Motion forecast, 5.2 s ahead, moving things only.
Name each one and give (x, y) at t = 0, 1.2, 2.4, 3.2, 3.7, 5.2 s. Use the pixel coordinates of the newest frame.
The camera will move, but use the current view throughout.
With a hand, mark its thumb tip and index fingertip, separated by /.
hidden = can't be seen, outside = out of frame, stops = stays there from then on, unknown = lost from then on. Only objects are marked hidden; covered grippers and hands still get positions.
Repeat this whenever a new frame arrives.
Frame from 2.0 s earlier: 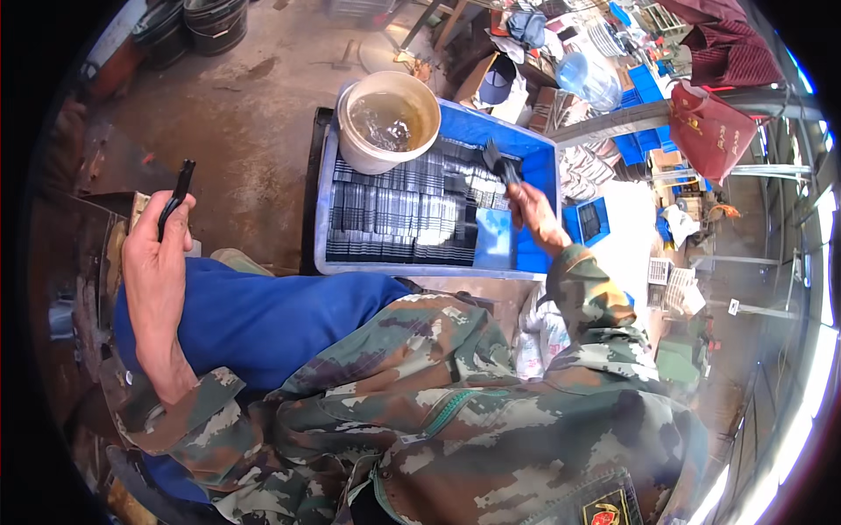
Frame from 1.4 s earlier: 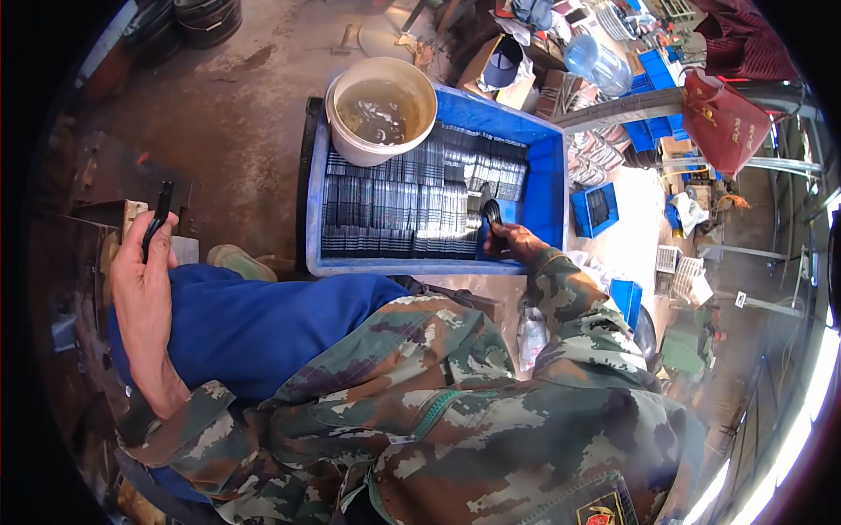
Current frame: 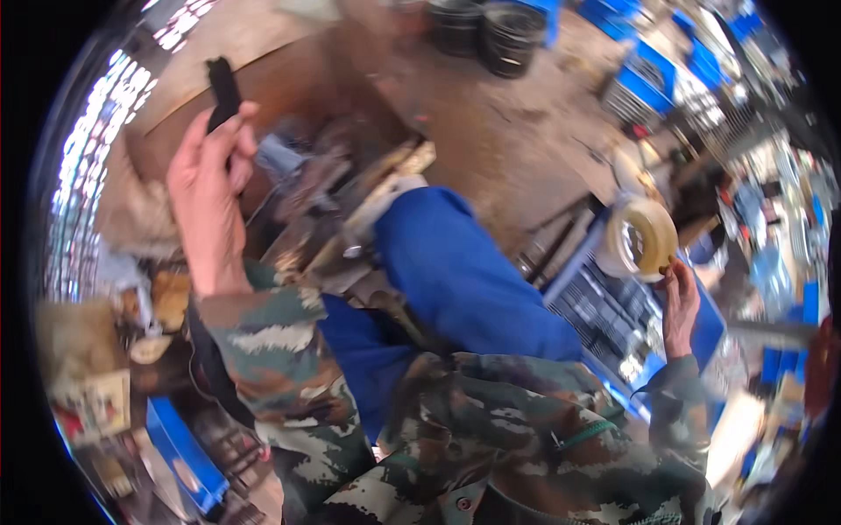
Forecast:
hinged clamp fixture with steel lever handle: hidden (250, 118) (249, 101) stops
dark metal plier half: (221, 98) (176, 192) (186, 148) (204, 143) stops
dark metal plier half: (229, 97) (169, 207) (188, 144) (206, 139) stops
left hand: (234, 119)/(247, 101) (188, 191)/(194, 184) (195, 153)/(206, 143) (213, 144)/(224, 143) stops
right hand: (669, 271)/(667, 260) (238, 110)/(246, 99) (238, 98)/(239, 85) stops

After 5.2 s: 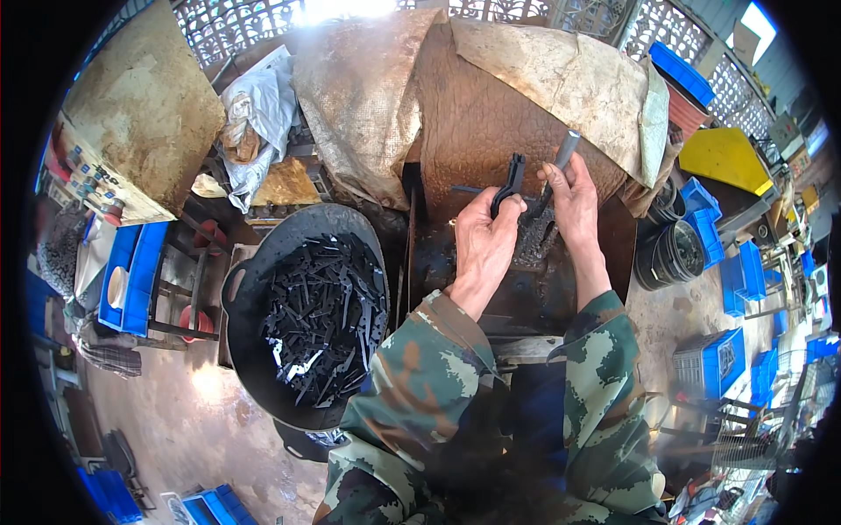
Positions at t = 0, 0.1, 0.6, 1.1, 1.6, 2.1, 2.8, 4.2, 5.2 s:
hinged clamp fixture with steel lever handle: (551, 185) (548, 185) (549, 181) (547, 182) (548, 182) (548, 183) (548, 184) (531, 349) (534, 353)
dark metal plier half: (469, 189) (469, 189) (469, 189) (469, 189) (469, 189) (469, 189) (469, 189) (469, 189) (557, 266)
dark metal plier half: (507, 185) (504, 185) (506, 184) (506, 186) (506, 185) (509, 185) (507, 186) (488, 248) (503, 227)
dark metal plier half: (513, 185) (509, 185) (511, 184) (511, 186) (510, 186) (513, 186) (512, 186) (489, 245) (506, 228)
left hand: (515, 200)/(519, 207) (512, 200)/(516, 207) (511, 199)/(519, 209) (511, 199)/(518, 207) (512, 199)/(519, 207) (515, 199)/(522, 208) (514, 199)/(521, 207) (481, 261)/(478, 252) (492, 238)/(499, 245)
right hand: (546, 168)/(553, 153) (543, 166)/(550, 152) (542, 166)/(549, 152) (540, 167)/(550, 152) (540, 167)/(549, 151) (543, 166)/(549, 151) (542, 167)/(549, 151) (540, 369)/(522, 362) (581, 265)/(570, 254)

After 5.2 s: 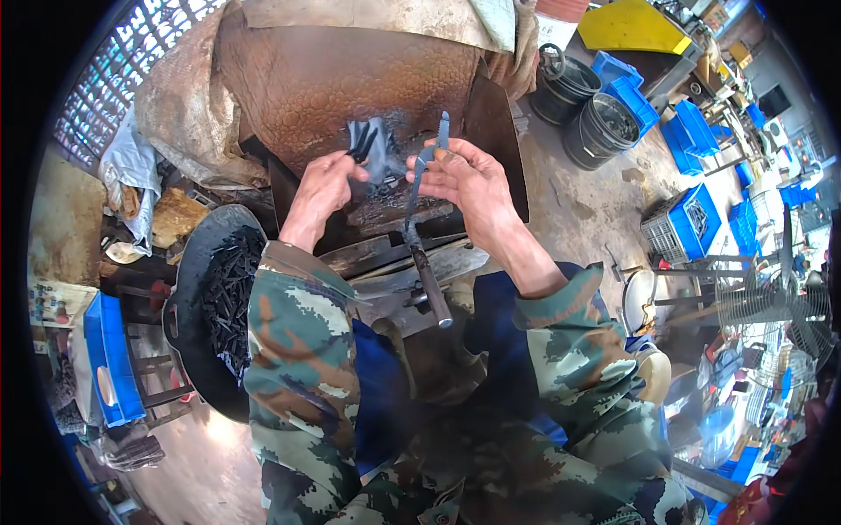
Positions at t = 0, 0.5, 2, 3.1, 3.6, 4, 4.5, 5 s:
hinged clamp fixture with steel lever handle: (420, 260) (420, 260) (410, 227) (385, 93) stops
dark metal plier half: (423, 163) (433, 166) hidden (400, 75) stops
dark metal plier half: (357, 150) (375, 177) hidden (319, 129) stops
dark metal plier half: (364, 150) (369, 173) (327, 150) (342, 141) stops
left hand: (352, 165)/(366, 169) (362, 184)/(371, 181) (326, 160)/(322, 158) (342, 148)/(340, 157) stops
right hand: (444, 150)/(429, 145) (453, 156)/(437, 151) (437, 246)/(411, 226) (374, 87)/(381, 83) stops

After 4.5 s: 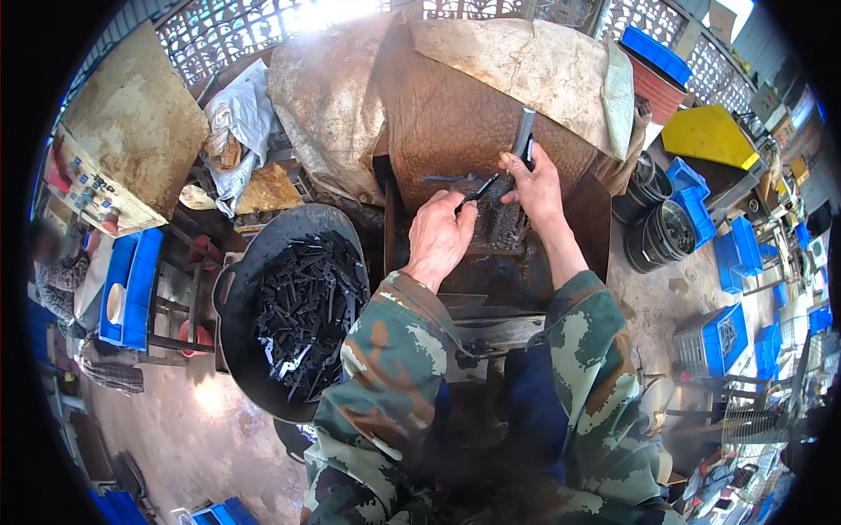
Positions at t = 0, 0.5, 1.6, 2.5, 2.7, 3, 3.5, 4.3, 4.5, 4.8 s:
dark metal plier half: (472, 198) (469, 198) (440, 170) stops
left hand: (472, 205)/(465, 206) (469, 206)/(461, 209) (443, 176)/(440, 193) stops

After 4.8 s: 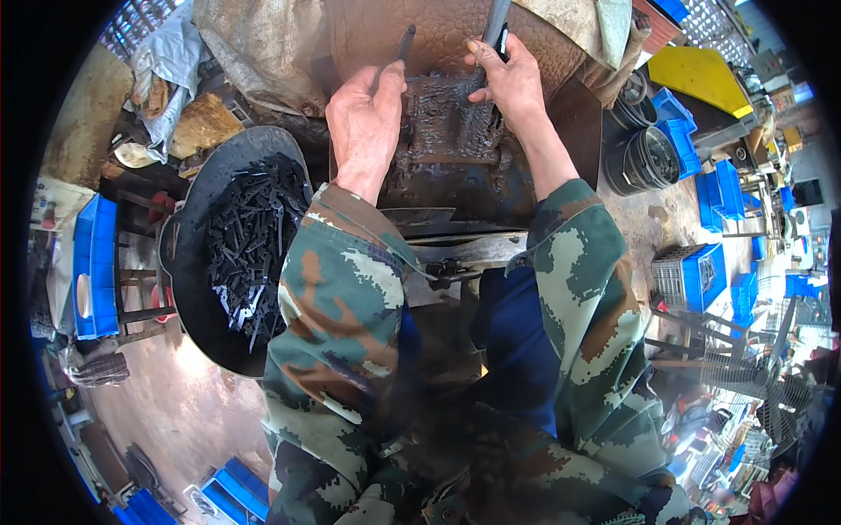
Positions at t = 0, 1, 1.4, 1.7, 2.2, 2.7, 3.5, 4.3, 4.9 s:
hinged clamp fixture with steel lever handle: (484, 64) (483, 64) (484, 57) (491, 80) (479, 242) stops
dark metal plier half: (503, 43) (502, 44) (499, 44) (508, 70) (505, 115) (501, 160) (539, 135) (567, 132) (567, 152)
dark metal plier half: hidden hidden hidden (456, 155) (456, 155) (456, 155) (506, 131) (527, 135) (561, 156)
dark metal plier half: (397, 62) (399, 65) (403, 65) (402, 64) (427, 102) (426, 141) (456, 106) (446, 149) (407, 78)
left hand: (400, 64)/(399, 87) (402, 70)/(401, 85) (411, 73)/(409, 75) (409, 73)/(406, 72) (432, 111)/(424, 115) (420, 150)/(419, 147) (459, 119)/(461, 131) (422, 153)/(434, 148) (420, 141)/(421, 134)

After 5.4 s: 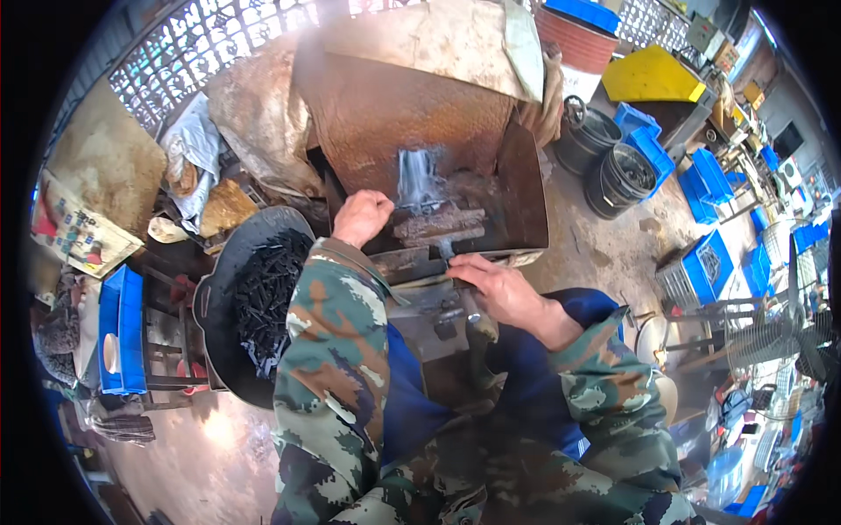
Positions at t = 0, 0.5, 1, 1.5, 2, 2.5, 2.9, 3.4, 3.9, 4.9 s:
hinged clamp fixture with steel lever handle: (456, 272) (456, 244) (445, 146) (439, 124) (441, 128) (442, 128) (441, 130) (439, 134) (436, 141) (436, 151)
dark metal plier half: (492, 166) (475, 153) (459, 141) (450, 117) (451, 111) (451, 110) (452, 111) hidden hidden hidden
dark metal plier half: hidden hidden hidden hidden hidden hidden hidden (270, 279) (340, 161) (405, 148)
left hand: (389, 205)/(387, 204) (395, 180)/(392, 177) (396, 166)/(397, 163) (400, 162)/(402, 159) (275, 202)/(282, 194) (296, 296)/(289, 291) (301, 286)/(292, 279) (264, 292)/(273, 283) (330, 170)/(339, 175) (401, 153)/(405, 166)
right hand: (479, 293)/(455, 276) (476, 263)/(450, 242) (434, 150)/(437, 144) (427, 122)/(434, 120) (430, 117)/(437, 114) (431, 116)/(434, 107) (430, 117)/(435, 115) stops

